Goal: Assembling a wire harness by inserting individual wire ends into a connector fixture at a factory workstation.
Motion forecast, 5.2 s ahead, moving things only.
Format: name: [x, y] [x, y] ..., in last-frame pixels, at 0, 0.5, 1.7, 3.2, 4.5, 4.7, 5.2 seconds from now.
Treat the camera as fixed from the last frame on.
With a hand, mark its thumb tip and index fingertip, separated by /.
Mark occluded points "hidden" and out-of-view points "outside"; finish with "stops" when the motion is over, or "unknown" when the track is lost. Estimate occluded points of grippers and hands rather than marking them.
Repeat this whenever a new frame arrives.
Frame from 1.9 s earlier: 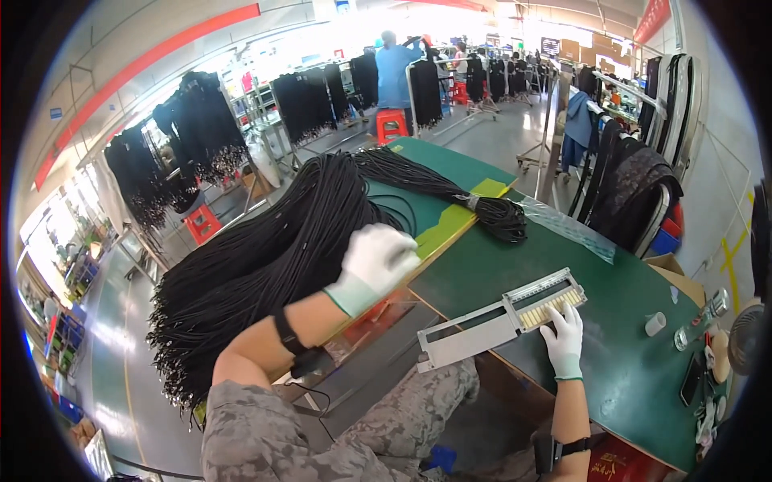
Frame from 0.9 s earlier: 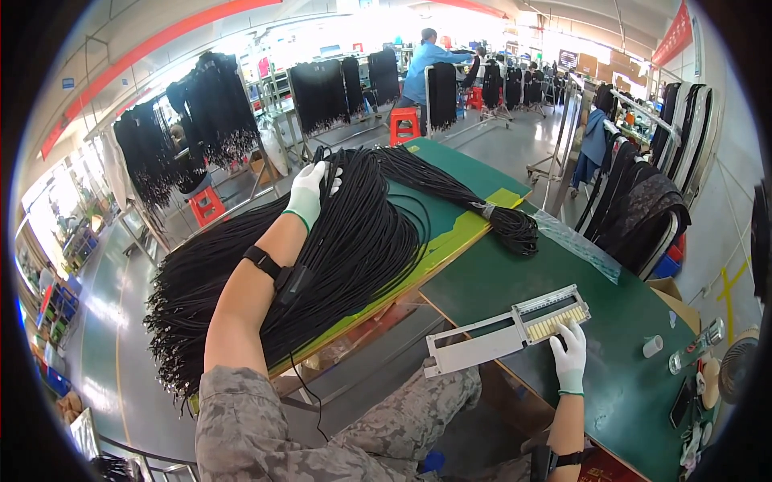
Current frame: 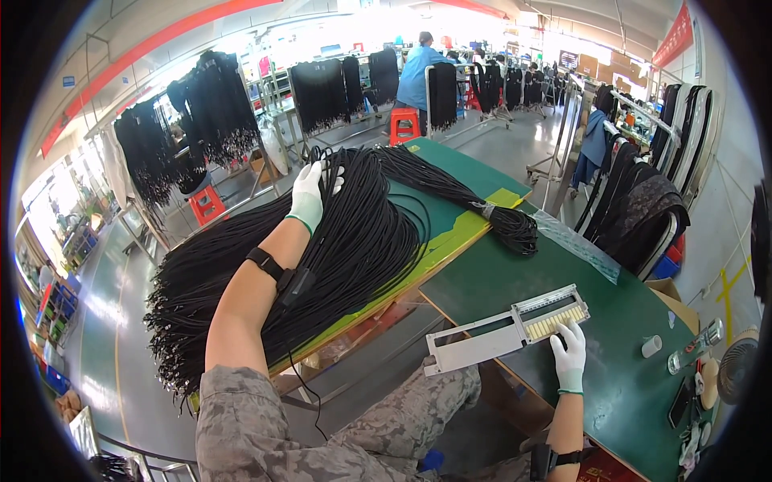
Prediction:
long metal connector fixture: [510, 331] [510, 331] [510, 331] [510, 331] [535, 321] [515, 328] [511, 351]
small bunch of black cables: [321, 193] [323, 191] [295, 244] [303, 274] [615, 404] stops
left hand: [317, 162]/[329, 162] [325, 162]/[330, 162] [372, 313]/[362, 296] [152, 216]/[151, 204] [547, 342]/[564, 320] [496, 330]/[507, 304] [489, 349]/[500, 326]

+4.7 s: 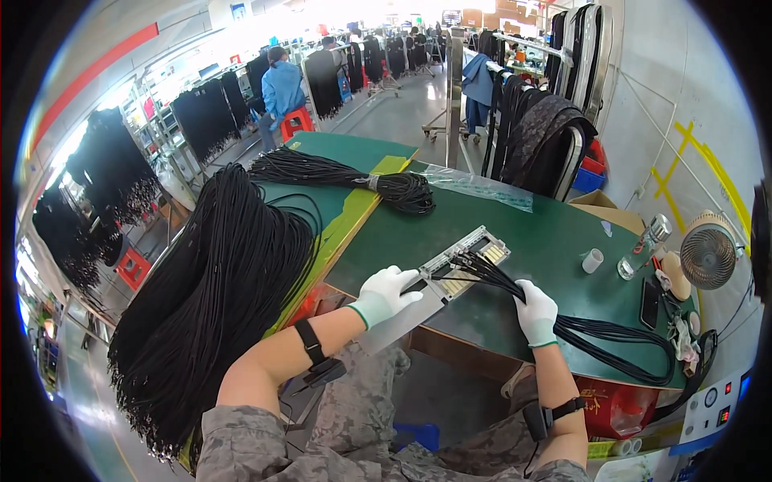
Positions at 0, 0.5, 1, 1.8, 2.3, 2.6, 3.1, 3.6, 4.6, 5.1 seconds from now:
long metal connector fixture: [432, 289] [438, 314] [443, 319] [449, 322] stops
small bunch of black cables: [569, 328] [575, 327] [567, 328] [567, 315] [556, 314] [558, 310] [559, 311] [557, 313] [569, 317] [570, 318]
left hand: [417, 297]/[420, 267] [418, 317]/[421, 290] [429, 314]/[434, 288] [431, 310]/[434, 294] [449, 314]/[449, 309] [440, 313]/[440, 312] [442, 317]/[440, 317] [437, 312]/[437, 316] [447, 315]/[452, 300] [447, 310]/[445, 302]
right hand: [515, 296]/[518, 284] [517, 301]/[521, 290] [499, 306]/[508, 289] [497, 292]/[500, 288] [472, 312]/[473, 305] [471, 317]/[473, 308] [449, 324]/[454, 316] [454, 323]/[458, 318] [476, 316]/[479, 316] [497, 301]/[499, 298]

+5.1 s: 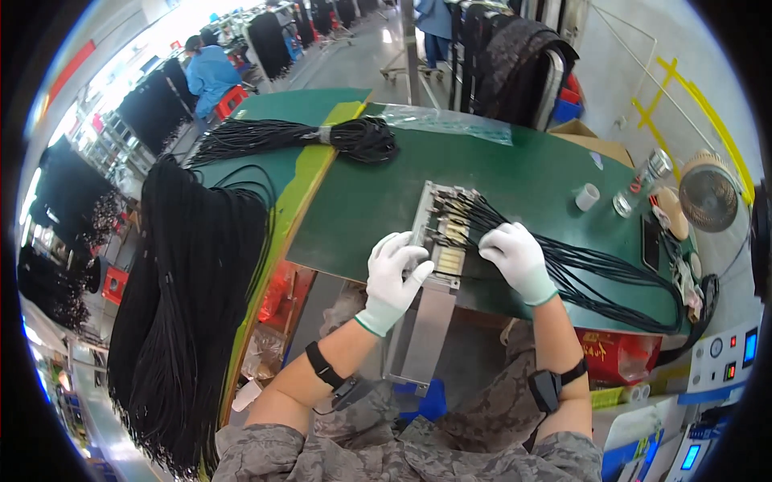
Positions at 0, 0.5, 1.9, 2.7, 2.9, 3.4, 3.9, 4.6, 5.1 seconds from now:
left hand: [431, 268]/[428, 259] [422, 262]/[421, 264] [445, 283]/[449, 261] [421, 257]/[420, 255] [412, 249]/[409, 246] [408, 244]/[409, 243] [446, 273]/[448, 256] [426, 249]/[423, 247] [407, 239]/[408, 233]
right hand: [487, 251]/[490, 248] [466, 268]/[469, 263] [479, 260]/[484, 257] [458, 270]/[461, 260] [469, 259]/[472, 255] [475, 261]/[479, 261] [479, 255]/[485, 252] [462, 258]/[465, 252] [476, 257]/[478, 253]

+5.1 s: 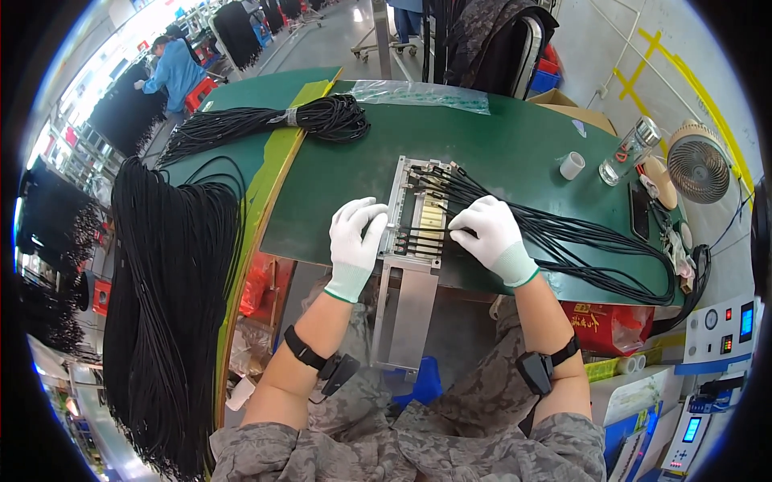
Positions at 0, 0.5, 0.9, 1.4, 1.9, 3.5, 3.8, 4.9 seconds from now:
small bunch of black cables: [560, 237] [561, 238] [570, 243] [574, 230] stops
left hand: [381, 219]/[382, 213] [385, 221]/[389, 212] [419, 247]/[418, 231] [399, 217]/[408, 202] [386, 192]/[391, 177] [293, 125]/[291, 114] [307, 214]/[309, 198] [423, 259]/[428, 246]
right hand: [456, 233]/[457, 229] [461, 229]/[463, 227] [443, 234]/[446, 228] [446, 325]/[446, 318] [443, 357]/[436, 351] [467, 374]/[465, 353] [443, 359]/[442, 342] [430, 346]/[427, 334]

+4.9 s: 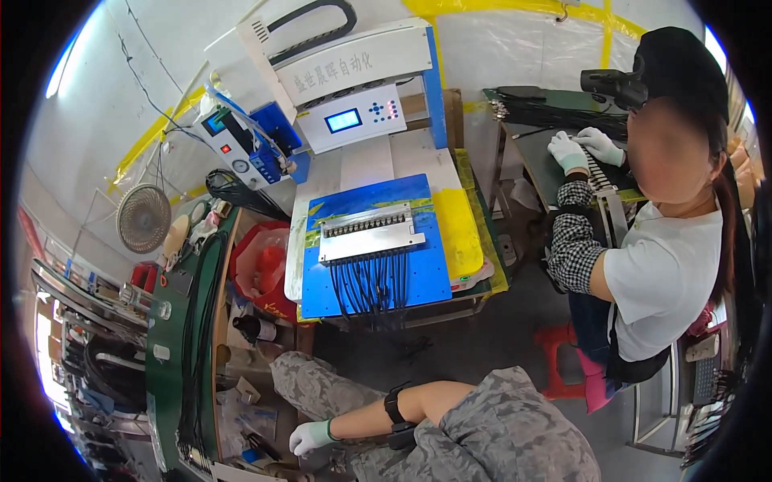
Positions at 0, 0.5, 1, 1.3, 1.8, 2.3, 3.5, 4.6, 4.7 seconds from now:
left hand: [256, 446]/[248, 441] outside outside outside outside outside outside outside outside
right hand: [297, 453]/[293, 453] [311, 450]/[305, 447] [316, 443]/[311, 442] [313, 444]/[310, 442] [315, 445]/[311, 442] [316, 444]/[313, 441] [313, 447]/[309, 444] [312, 459]/[308, 453] [307, 461]/[302, 456]

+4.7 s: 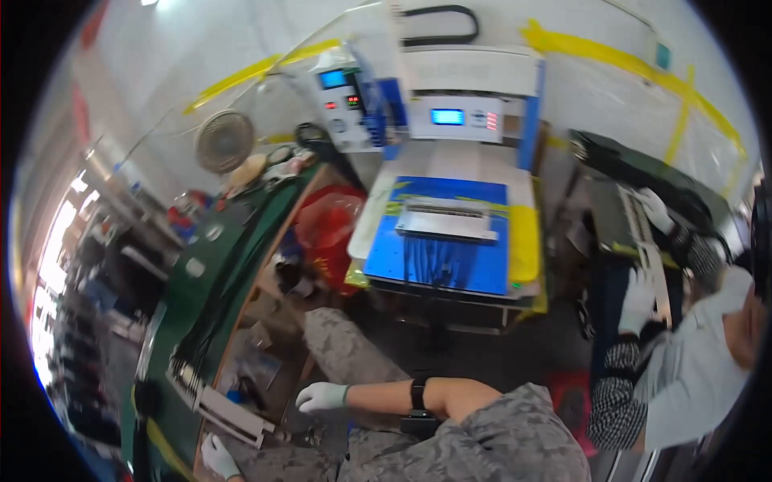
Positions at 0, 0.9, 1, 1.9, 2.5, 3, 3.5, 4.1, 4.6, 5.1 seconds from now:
small bunch of black cables: [235, 271] [235, 271] [235, 271] [235, 271] [235, 271] [235, 271] [235, 271] [242, 285] [220, 298] [224, 296]
left hand: [212, 436]/[210, 435] [229, 426]/[226, 424] [231, 425]/[227, 424] [238, 433]/[231, 431] unknown
right hand: [303, 411]/[298, 405] [323, 399]/[321, 396] [321, 398]/[319, 395] [208, 326]/[207, 320] [204, 326]/[199, 318] [209, 321]/[205, 316] [203, 326]/[199, 319] [214, 343]/[211, 339] [205, 371]/[200, 368] [206, 358]/[202, 356]

